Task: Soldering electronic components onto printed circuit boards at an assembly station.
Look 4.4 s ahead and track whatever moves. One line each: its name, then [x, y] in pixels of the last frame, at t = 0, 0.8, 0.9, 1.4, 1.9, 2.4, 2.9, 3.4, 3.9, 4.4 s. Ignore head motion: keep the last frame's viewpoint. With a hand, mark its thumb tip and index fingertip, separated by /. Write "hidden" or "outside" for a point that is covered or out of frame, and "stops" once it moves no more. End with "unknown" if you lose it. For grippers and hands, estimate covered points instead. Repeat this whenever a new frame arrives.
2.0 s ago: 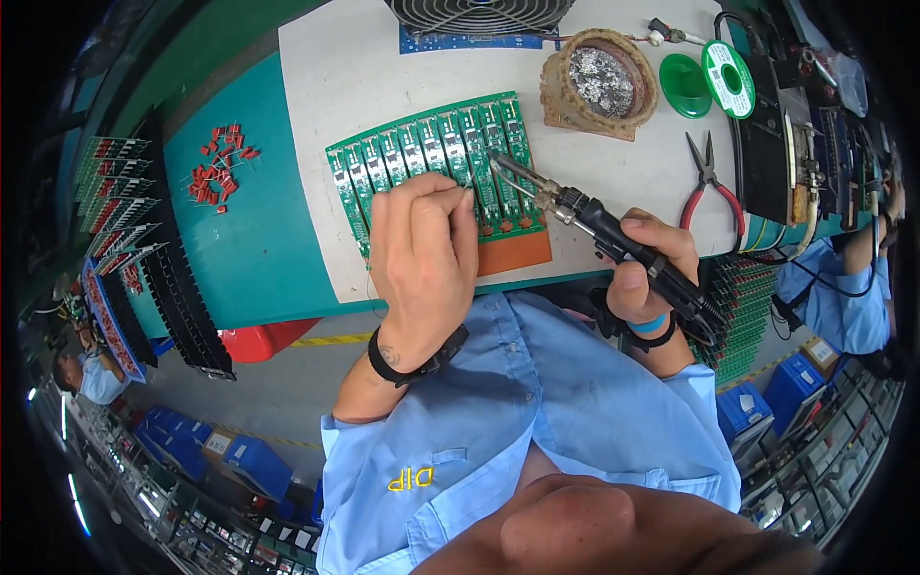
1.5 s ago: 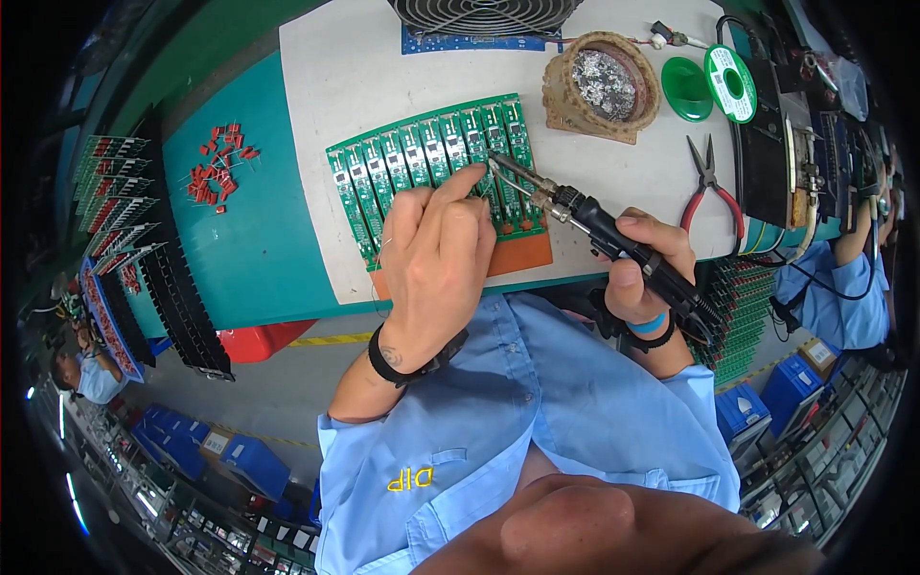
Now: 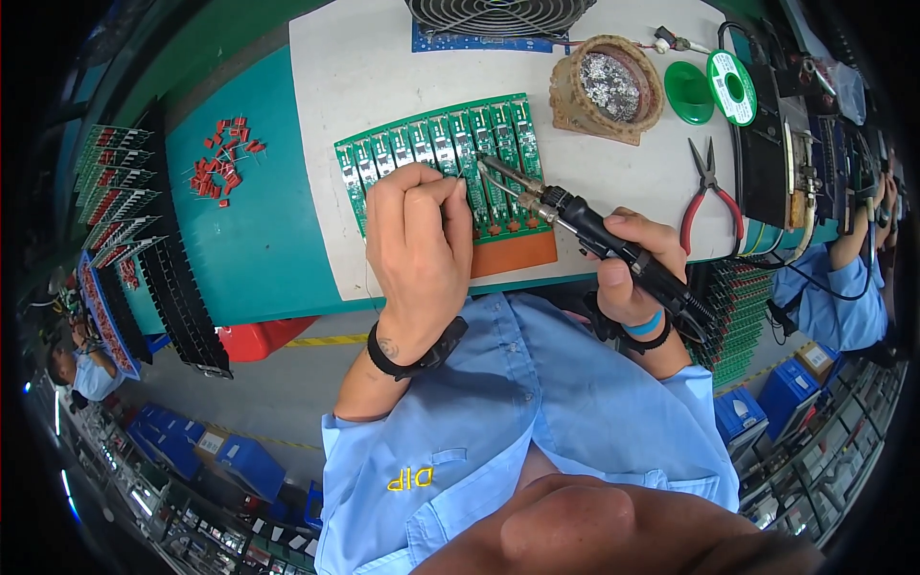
black soldering iron: [589, 226] [588, 224] [597, 229] [597, 236] [574, 229] [571, 226] [575, 228] [587, 232] [576, 229] [570, 227]
thin solder wire: [463, 177] [472, 185] [472, 187] [480, 192] [447, 177] [450, 183] [453, 190] [461, 187] [444, 179] [451, 175]
left hand: [455, 190]/[447, 186] [467, 208]/[466, 204] [468, 209]/[466, 206] [468, 212]/[464, 208] [443, 191]/[434, 187] unknown
right hand: [592, 269]/[612, 218] [597, 275]/[613, 218] [603, 276]/[620, 219] [607, 291]/[628, 230] [578, 278]/[598, 219] [569, 274]/[592, 217] [582, 280]/[600, 218] [602, 280]/[619, 222] [579, 270]/[599, 217] [574, 268]/[594, 217]

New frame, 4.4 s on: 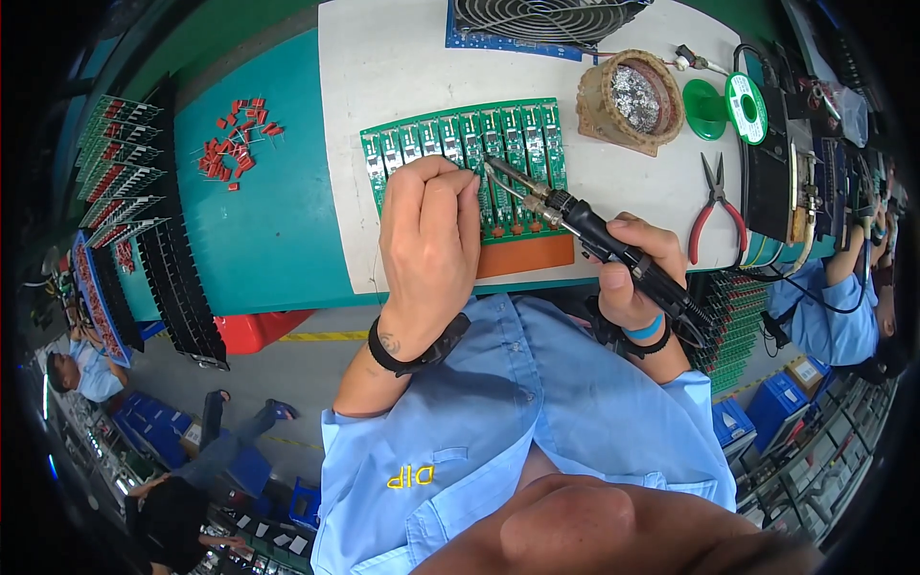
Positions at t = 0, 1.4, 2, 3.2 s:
black soldering iron: [592, 230] hidden [585, 241] [555, 230]
thin solder wire: [476, 172] [457, 174] [436, 188] [443, 176]
left hand: [467, 186]/[464, 179] [450, 185]/[447, 176] [427, 200]/[420, 194] [435, 188]/[431, 181]

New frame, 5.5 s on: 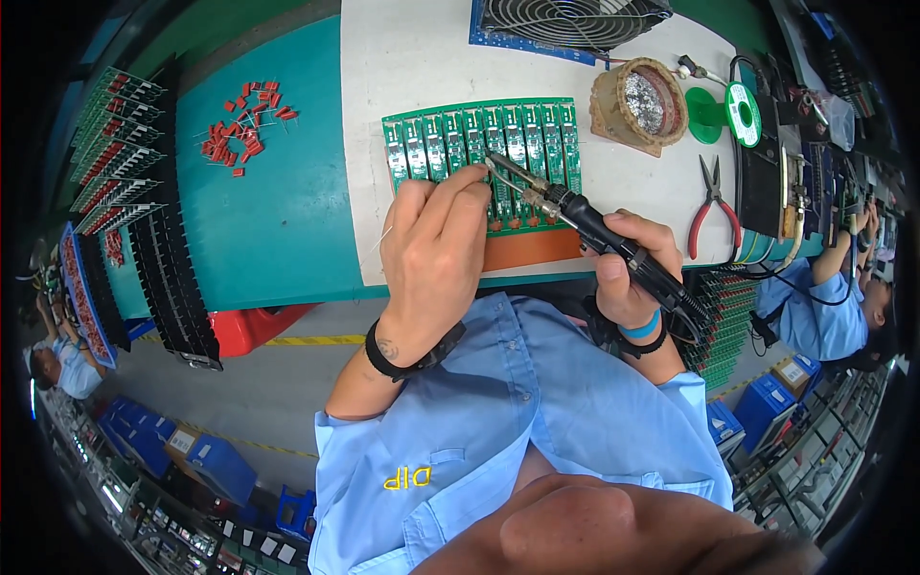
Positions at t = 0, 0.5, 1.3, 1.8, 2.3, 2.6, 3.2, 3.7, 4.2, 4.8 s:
black soldering iron: [592, 224] [621, 238] [579, 239] [552, 227] [550, 224] [550, 226] [561, 227] [537, 228] [530, 224] [530, 226]
thin solder wire: [487, 180] [486, 180] [451, 186] [431, 173] [435, 175] [438, 180] [441, 189] [411, 174] [418, 174] [424, 171]
left hand: [476, 205]/[483, 188] [477, 198]/[482, 190] [440, 199]/[434, 188] [422, 191]/[418, 181] [425, 188]/[423, 182] [431, 196]/[429, 189] [439, 208]/[436, 203] [405, 191]/[401, 186] [411, 188]/[409, 180] [417, 197]/[417, 184]
right hand: [593, 260]/[614, 216] [635, 291]/[644, 228] [582, 294]/[603, 232] [552, 279]/[572, 219] [548, 276]/[569, 216] [549, 276]/[569, 217] [566, 275]/[583, 219] [532, 272]/[555, 222] [524, 268]/[548, 217] [523, 268]/[547, 217]

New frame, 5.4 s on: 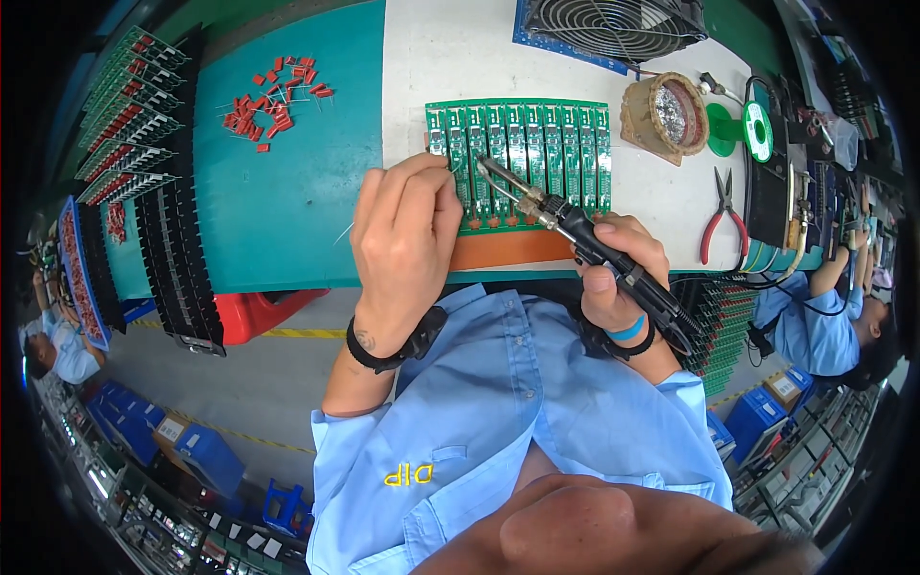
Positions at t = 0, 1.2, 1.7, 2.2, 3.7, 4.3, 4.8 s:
black soldering iron: [581, 233] hidden [547, 219] [589, 242] [685, 210] stops
thin solder wire: [453, 171] [437, 161] [444, 173] [438, 174] [589, 120] stops
left hand: [443, 186]/[445, 175] [428, 181]/[431, 165] [432, 192]/[437, 182] [434, 194]/[434, 188] [578, 110]/[581, 106] stops

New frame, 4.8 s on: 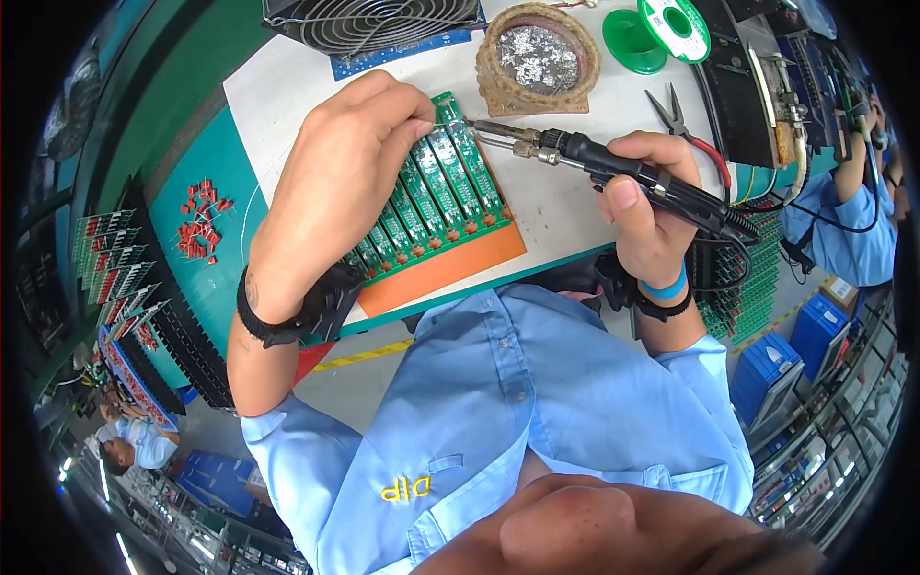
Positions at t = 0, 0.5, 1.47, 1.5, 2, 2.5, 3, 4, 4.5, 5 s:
black soldering iron: [604, 162] [649, 146] [603, 233] [604, 234] [555, 287] [541, 279] [543, 278] [547, 275] [509, 280] [501, 257]
green circuit board panel: [414, 194] [402, 179] [365, 164] [362, 163] [355, 179] [355, 179] [355, 179] [336, 164] [332, 172] [332, 172]
orange backing plate: [443, 270] [409, 274] [306, 220] [302, 219] [293, 230] [293, 230] [293, 230] [264, 206] [258, 195] [258, 195]
thin solder wire: [437, 124] [413, 280] [358, 308] [354, 304] [406, 252] [414, 240] [420, 237] [266, 273] [350, 270] [347, 249]
left hand: [414, 125]/[416, 116] [498, 290]/[511, 275] [356, 317]/[356, 315] [354, 316]/[352, 313] [403, 272]/[402, 264] [409, 265]/[406, 252] [414, 261]/[413, 251] [302, 275]/[267, 277] [333, 281]/[329, 276] [332, 255]/[331, 248]
right hand: [604, 185]/[615, 146] [646, 190]/[660, 141] [615, 292]/[628, 213] [616, 297]/[629, 219] [558, 323]/[567, 276] [543, 313]/[551, 267] [544, 312]/[553, 266] [563, 318]/[565, 249] [530, 327]/[531, 253] [517, 293]/[521, 239]

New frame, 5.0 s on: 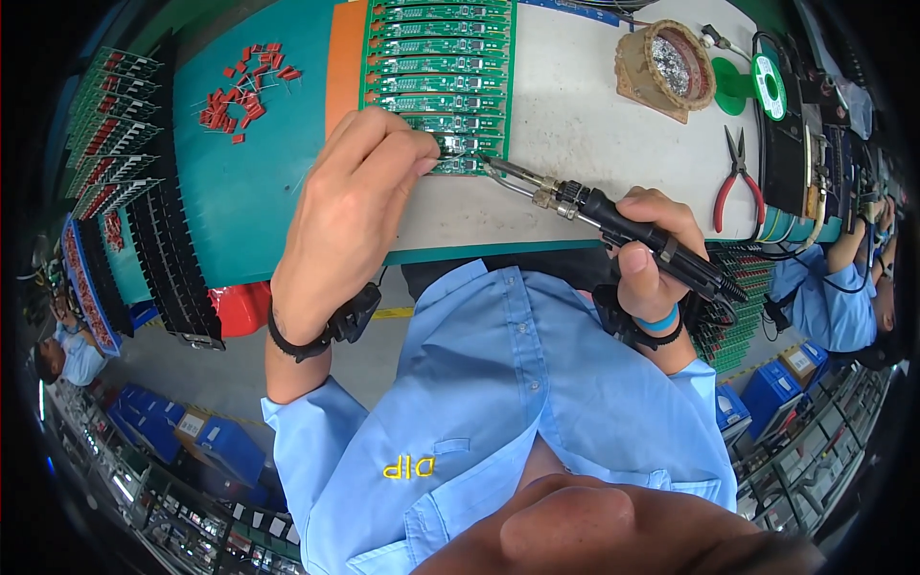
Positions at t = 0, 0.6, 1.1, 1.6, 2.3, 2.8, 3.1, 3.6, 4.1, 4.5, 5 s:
black soldering iron: [607, 216] [595, 207] [596, 210] [601, 201] [599, 197] [594, 197] [595, 198] [594, 198] [599, 182] stops
thin solder wire: [443, 160] [457, 156] [444, 149] [449, 132] [455, 136] [454, 137] [458, 138] [442, 131] [454, 114] stops
left hand: [419, 161]/[425, 151] [433, 163]/[441, 149] [426, 157]/[426, 144] [422, 131]/[428, 121] [428, 150]/[435, 137] [428, 143]/[432, 132] [431, 144]/[435, 133] [422, 140]/[420, 128] [433, 118]/[432, 108] [439, 125]/[438, 115] [430, 129]/[430, 121]
right hand: [620, 252]/[625, 205] [610, 246]/[616, 199] [608, 246]/[614, 198] [608, 235]/[621, 191] [605, 236]/[616, 190] [603, 242]/[609, 189] [602, 241]/[609, 189] [605, 239]/[613, 188] [603, 215]/[619, 173] stops

